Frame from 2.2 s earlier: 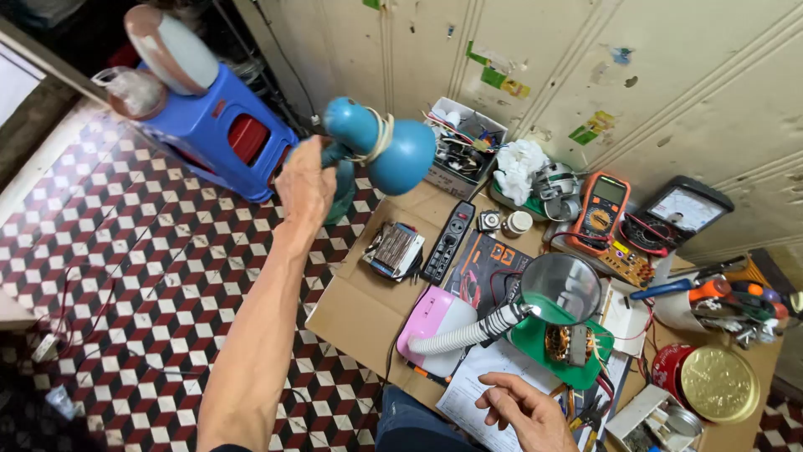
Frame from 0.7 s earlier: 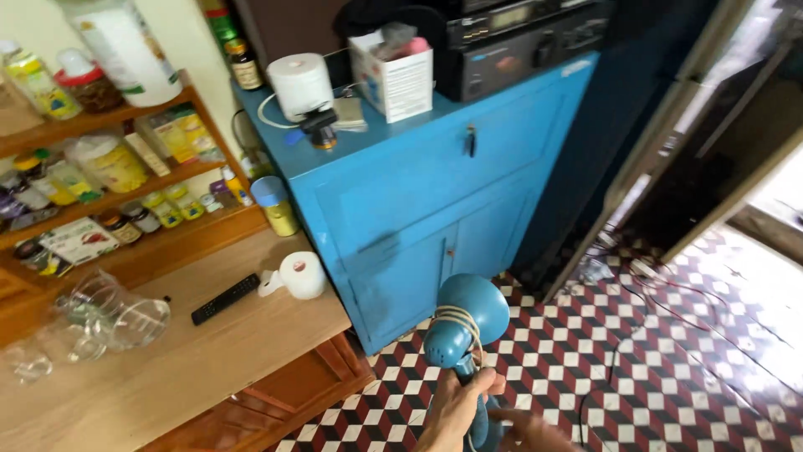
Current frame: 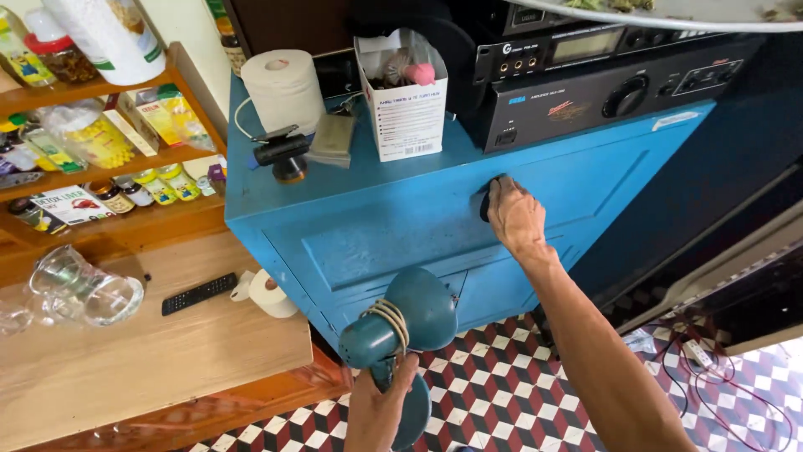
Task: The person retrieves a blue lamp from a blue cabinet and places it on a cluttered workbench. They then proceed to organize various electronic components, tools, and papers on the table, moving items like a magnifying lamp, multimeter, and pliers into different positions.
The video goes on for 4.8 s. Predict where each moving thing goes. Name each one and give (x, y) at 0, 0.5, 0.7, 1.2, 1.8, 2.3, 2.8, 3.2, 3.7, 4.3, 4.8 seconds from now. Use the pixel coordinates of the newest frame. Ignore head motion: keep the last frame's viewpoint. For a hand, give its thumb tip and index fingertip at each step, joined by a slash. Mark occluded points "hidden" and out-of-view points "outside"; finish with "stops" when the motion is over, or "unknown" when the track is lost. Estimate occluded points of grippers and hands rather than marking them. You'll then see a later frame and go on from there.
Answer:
blue desk lamp: (397, 336) (437, 355) (457, 365) (526, 397) (475, 241) (466, 243) (487, 213) (471, 185) hidden hidden hidden
blue drop-down cabinet door: (470, 216) (482, 229) (494, 289) (506, 311) (506, 311) (506, 311) (506, 311) (495, 294) (447, 242) (564, 341) (564, 341)
right hand: (494, 186)/(497, 191) (511, 225)/(490, 237) (544, 320)/(524, 318) (626, 366)/(603, 353) (489, 266)/(516, 241) (488, 222)/(503, 209) (655, 399)/(651, 406) (564, 336)/(536, 345) (496, 201)/(489, 210) (579, 447)/(609, 424) outside

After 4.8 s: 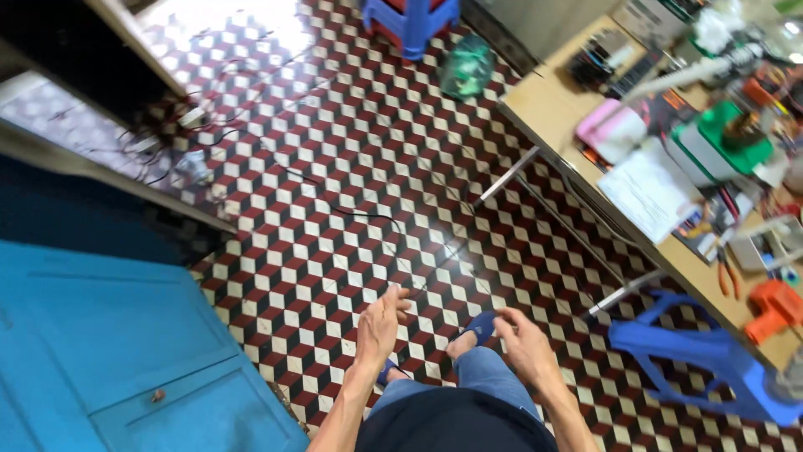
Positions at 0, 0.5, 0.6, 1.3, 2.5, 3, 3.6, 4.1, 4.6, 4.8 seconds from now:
black power strip: (634, 73) (634, 73) (634, 73) (634, 73) (632, 99) (626, 100) (613, 104) (624, 95) (627, 87) (627, 87)
transformer with black cord: (600, 59) (600, 59) (600, 59) (600, 59) (600, 59) (600, 59) (600, 59) (600, 59) (577, 89) (566, 97)
left hand: (393, 288)/(405, 292) (528, 296)/(528, 288) (556, 291)/(554, 289) (578, 206)/(579, 214) (610, 110)/(611, 98) (604, 106)/(601, 104) (592, 106)/(600, 108) (601, 96)/(609, 95) (573, 102)/(563, 72) (567, 108)/(558, 77)
right hand: (497, 321)/(500, 311) (597, 321)/(593, 311) (626, 323)/(619, 312) (650, 290)/(637, 286) (666, 218)/(654, 224) (665, 241)/(652, 249) (635, 245)/(626, 249) (625, 238)/(613, 243) (623, 222)/(611, 230) (619, 226)/(609, 233)

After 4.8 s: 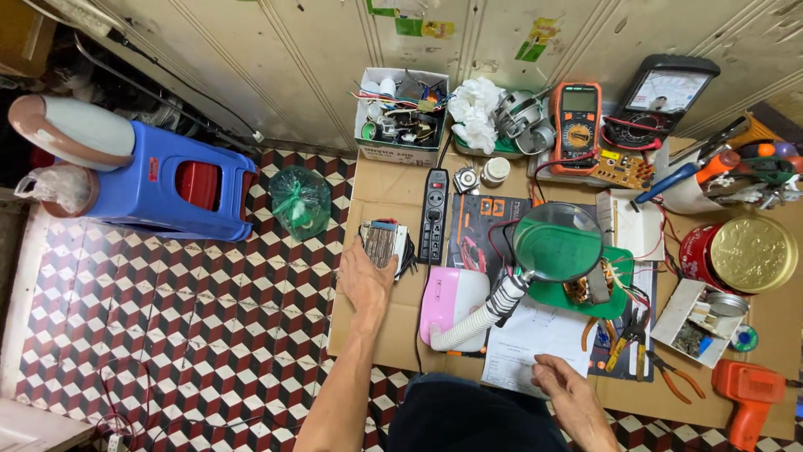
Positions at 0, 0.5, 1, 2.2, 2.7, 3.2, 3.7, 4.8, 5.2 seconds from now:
magnifying lamp with pink base: (458, 308) (458, 308) (468, 303) (470, 298) (454, 346) (288, 211) (321, 169) (392, 182) (404, 179)
left hand: (395, 259)/(357, 236) (429, 259)/(399, 237) (525, 317)/(504, 287) (494, 344)/(488, 318) (426, 375)/(417, 349) (241, 220)/(234, 191) (289, 157)/(289, 133) (359, 181)/(335, 171) (393, 195)/(360, 168)
right hand: (539, 370)/(535, 363) (541, 366)/(539, 355) (596, 258)/(625, 219) (594, 239)/(593, 225) (617, 244)/(598, 241) (490, 158)/(483, 143) (470, 165)/(465, 169) (436, 180)/(451, 174) (392, 189)/(396, 151)

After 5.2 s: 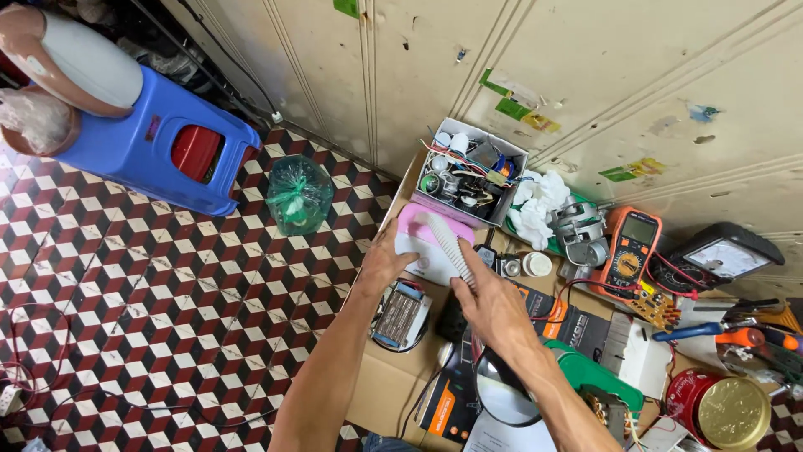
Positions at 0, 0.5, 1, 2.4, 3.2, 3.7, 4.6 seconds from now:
magnifying lamp with pink base: (434, 245) (438, 249) (439, 249) (451, 255) (451, 258) (459, 267) (461, 237)
left hand: (420, 260)/(390, 218) (415, 270)/(395, 219) (416, 271)/(397, 219) (453, 241)/(452, 204) (457, 253)/(477, 229) (469, 273)/(464, 236) (498, 232)/(493, 244)
right hand: (452, 283)/(463, 240) (469, 271)/(459, 229) (479, 239)/(445, 224) (674, 297)/(656, 288) (554, 330)/(568, 300) (635, 405)/(654, 376) outside/(635, 448)

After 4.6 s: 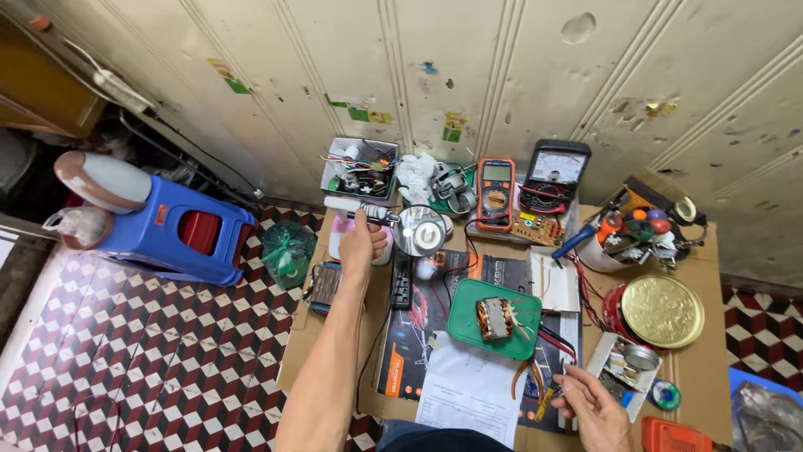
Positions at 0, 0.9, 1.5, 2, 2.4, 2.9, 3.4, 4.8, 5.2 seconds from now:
left hand: (360, 214)/(371, 227) (373, 224)/(363, 207) (373, 207)/(355, 197) (353, 172)/(335, 182) (356, 175)/(338, 176) (428, 288)/(438, 289) (590, 329)/(613, 325) (495, 347)/(497, 297) (502, 341)/(472, 298)
right hand: (569, 384)/(567, 367) (489, 376)/(485, 367) (489, 388)/(486, 380) (495, 394)/(491, 386) (489, 391)/(486, 383) (528, 384)/(522, 389) (621, 333)/(617, 301) (535, 350)/(537, 340) (550, 360)/(558, 345)

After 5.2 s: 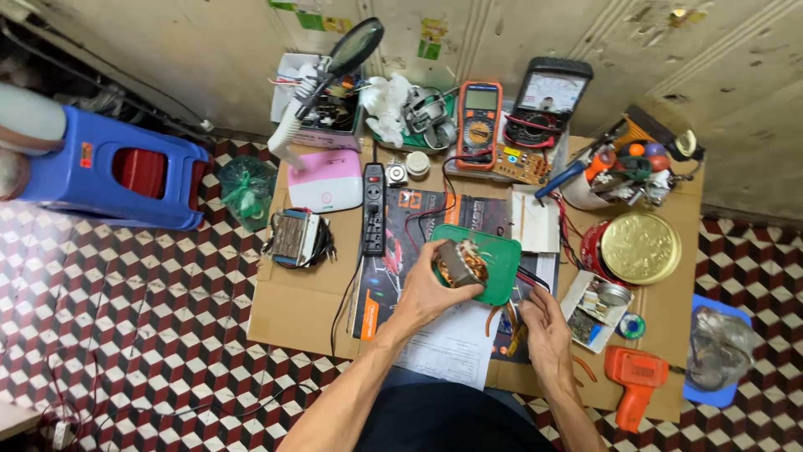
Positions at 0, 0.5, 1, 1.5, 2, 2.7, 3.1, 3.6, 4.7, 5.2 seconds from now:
copper-wound motor stator: (459, 264) (523, 290) (518, 278) (465, 268) (472, 264) (472, 277) stops
round tin lid, gold underside and patterned top: (640, 247) (640, 247) (640, 247) (674, 243) (646, 242) (646, 253) (648, 252) (632, 249) (639, 239) (639, 239)
green and blue solder spool: (631, 326) (631, 326) (631, 326) (631, 326) (631, 326) (631, 326) (631, 326) (631, 326) (631, 330) (598, 340)
left hand: (480, 291)/(452, 242) (539, 317)/(512, 262) (549, 297)/(503, 254) (496, 282)/(452, 249) (504, 284)/(459, 243) (615, 252)/(600, 247) (609, 253)/(597, 242) (600, 256)/(585, 245) (581, 330)/(564, 314) (575, 335)/(569, 322)
right hand: (528, 305)/(538, 289) (539, 315)/(541, 291) (677, 289)/(675, 290) (712, 253)/(708, 253) (621, 275)/(625, 272) (652, 258)/(678, 248) (675, 267)/(678, 257) (660, 269)/(662, 264) (632, 344)/(649, 321) (601, 354)/(621, 327)

